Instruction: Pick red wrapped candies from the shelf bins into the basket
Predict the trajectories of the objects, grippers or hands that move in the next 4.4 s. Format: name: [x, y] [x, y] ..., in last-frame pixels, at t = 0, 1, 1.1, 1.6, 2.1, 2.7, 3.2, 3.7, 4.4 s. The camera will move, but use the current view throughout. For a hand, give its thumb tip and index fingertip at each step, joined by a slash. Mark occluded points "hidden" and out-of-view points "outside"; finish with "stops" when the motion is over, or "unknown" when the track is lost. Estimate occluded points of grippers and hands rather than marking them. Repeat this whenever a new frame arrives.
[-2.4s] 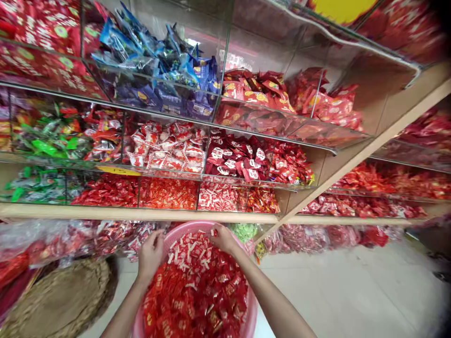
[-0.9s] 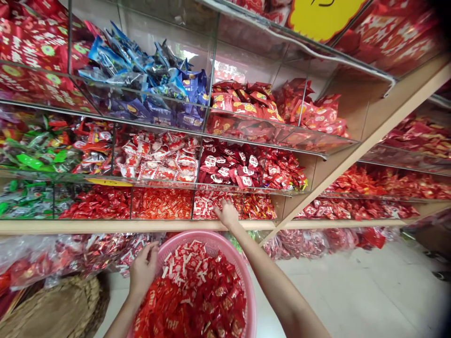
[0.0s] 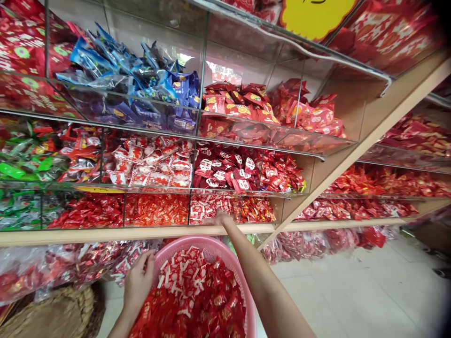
pink plastic basket: [191, 301] [192, 303] [192, 303] [192, 302] [188, 315] [187, 318] stops
handful of red-and-white candies: hidden hidden hidden [228, 204] [200, 238] [189, 251] [191, 263] [192, 267] [194, 272]
left hand: [153, 258]/[155, 252] [153, 258]/[155, 252] [153, 258]/[155, 253] [153, 259]/[154, 253] [153, 259]/[155, 253] [175, 265]/[174, 258] [169, 265]/[175, 256] [172, 259]/[173, 257] [193, 278]/[195, 269]
right hand: [206, 221]/[217, 212] [212, 210]/[218, 212] [215, 207]/[220, 208] [223, 199]/[222, 203] [196, 239]/[196, 247] [189, 248]/[188, 259] [188, 261]/[192, 275] unknown

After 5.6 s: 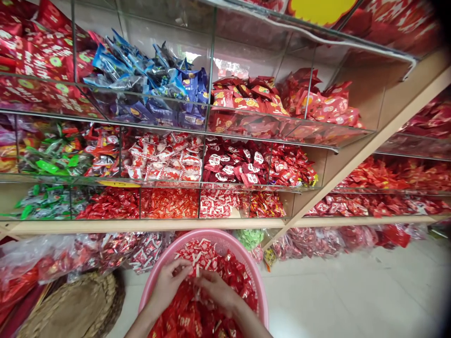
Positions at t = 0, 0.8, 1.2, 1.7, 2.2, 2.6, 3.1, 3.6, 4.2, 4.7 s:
pink plastic basket: [203, 298] [203, 298] [203, 298] [203, 298] [203, 298] [203, 298] [203, 298] [203, 298] [203, 275] [197, 269]
handful of red-and-white candies: [199, 279] [213, 270] [209, 273] [213, 276] [215, 277] hidden hidden hidden hidden hidden
left hand: [190, 266]/[192, 266] [207, 267]/[211, 257] [202, 267]/[208, 258] [194, 238]/[200, 235] [207, 272]/[219, 262] [198, 278]/[208, 269] [205, 253]/[214, 253] [201, 259]/[213, 252] [172, 247]/[178, 239] [172, 247]/[178, 244]
right hand: [195, 276]/[193, 284] [215, 251]/[210, 250] [209, 257]/[204, 256] [214, 258]/[207, 257] [222, 249]/[211, 253] [214, 270]/[201, 272] [247, 291]/[230, 285] [247, 257]/[237, 251] [207, 203]/[213, 191] [203, 197]/[211, 190]

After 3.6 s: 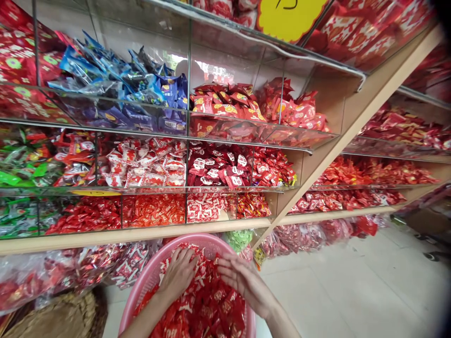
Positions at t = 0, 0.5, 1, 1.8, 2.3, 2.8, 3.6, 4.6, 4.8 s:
pink plastic basket: [188, 301] [187, 282] [180, 274] [183, 280] [184, 282] [184, 288] [173, 311] [175, 316] [175, 315]
handful of red-and-white candies: hidden hidden hidden hidden hidden [218, 201] [188, 277] [187, 277] [195, 274]
left hand: [189, 266]/[201, 257] [158, 257]/[165, 247] [158, 257]/[165, 252] stops
right hand: [233, 260]/[224, 255] [195, 208]/[201, 195] [191, 202]/[199, 194] [198, 213]/[205, 205] [203, 215]/[203, 204] [209, 198]/[211, 199] [189, 290]/[191, 281] [189, 282]/[187, 283] [192, 277]/[195, 279]

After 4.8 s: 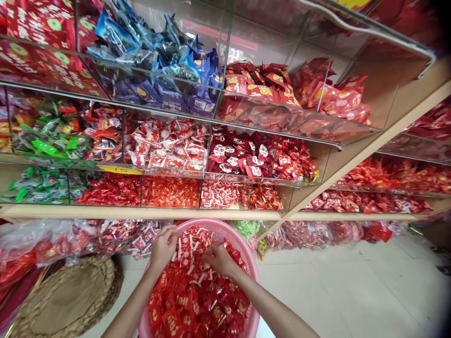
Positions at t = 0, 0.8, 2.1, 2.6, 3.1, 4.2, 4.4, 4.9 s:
pink plastic basket: [199, 286] [199, 285] [201, 277] [201, 270] [201, 269] [201, 269] [200, 270] [198, 283]
handful of red-and-white candies: [206, 254] [195, 257] hidden hidden hidden hidden hidden hidden
handful of red-and-white candies: hidden hidden hidden hidden hidden [231, 197] [232, 198] [216, 237]
left hand: [174, 235]/[179, 233] [175, 235]/[179, 234] [175, 235]/[179, 234] [174, 234]/[178, 233] [174, 234]/[178, 233] [174, 233]/[177, 233] [174, 234]/[178, 233] [190, 239]/[193, 235]
right hand: [204, 257]/[207, 259] [195, 263]/[190, 258] [219, 202]/[220, 193] unknown

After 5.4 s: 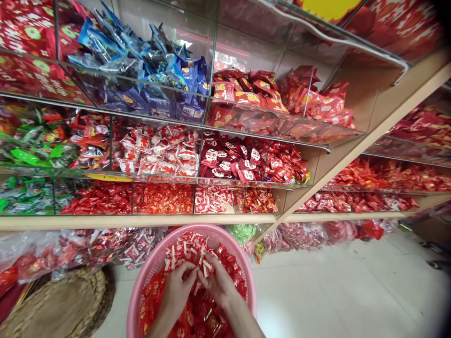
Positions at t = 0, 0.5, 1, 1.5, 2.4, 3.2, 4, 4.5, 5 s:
handful of red-and-white candies: [205, 266] [215, 262] [211, 268] [201, 264] [204, 272] [204, 260] hidden hidden hidden
left hand: [198, 268]/[198, 273] [194, 272]/[193, 283] [188, 264]/[190, 267] [183, 264]/[186, 266] [181, 264]/[184, 269] [155, 251]/[156, 244] [158, 253]/[151, 242] stops
right hand: [207, 255]/[206, 255] [218, 251]/[220, 250] [212, 254]/[213, 251] [194, 263]/[197, 257] [198, 266]/[203, 261] [201, 265]/[202, 261] [189, 252]/[191, 247] [196, 231]/[202, 228] [190, 234]/[188, 231]

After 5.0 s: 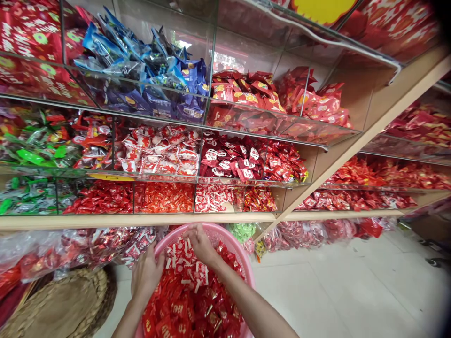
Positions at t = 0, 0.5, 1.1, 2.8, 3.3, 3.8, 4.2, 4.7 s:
pink plastic basket: [193, 291] [195, 288] [197, 278] [198, 278] [196, 284] stops
handful of red-and-white candies: hidden hidden hidden [225, 191] [194, 234] [186, 243] [194, 230] [183, 230]
right hand: [191, 232]/[189, 229] [186, 228]/[188, 215] [195, 213]/[203, 191] [219, 187]/[221, 187] [190, 240]/[192, 229] [184, 251]/[183, 243] [190, 237]/[191, 229] [180, 237]/[181, 230]

